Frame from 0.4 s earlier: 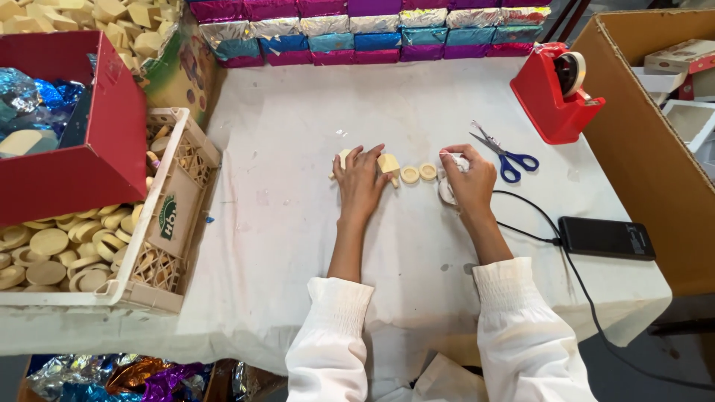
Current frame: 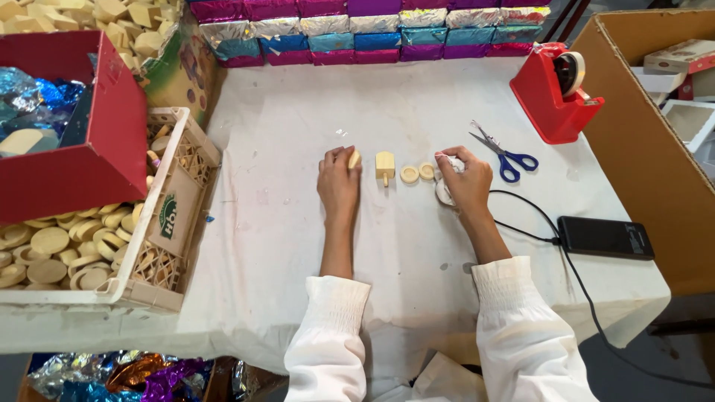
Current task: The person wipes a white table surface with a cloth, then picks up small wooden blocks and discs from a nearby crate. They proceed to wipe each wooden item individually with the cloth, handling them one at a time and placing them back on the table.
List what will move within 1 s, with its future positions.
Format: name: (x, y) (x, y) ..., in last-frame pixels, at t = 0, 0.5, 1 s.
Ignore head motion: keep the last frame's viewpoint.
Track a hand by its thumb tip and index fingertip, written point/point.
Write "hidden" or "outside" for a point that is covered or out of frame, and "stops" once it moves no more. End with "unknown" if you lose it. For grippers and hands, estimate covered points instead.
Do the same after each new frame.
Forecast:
white cloth: (447, 181) (447, 181) (429, 183)
wooden block with peg: (353, 160) (372, 173) (370, 168)
left hand: (358, 166)/(352, 149) (362, 158)/(361, 157) (411, 174)/(411, 168)
right hand: (439, 154)/(443, 155) (438, 154)/(441, 157) (438, 169)/(426, 151)

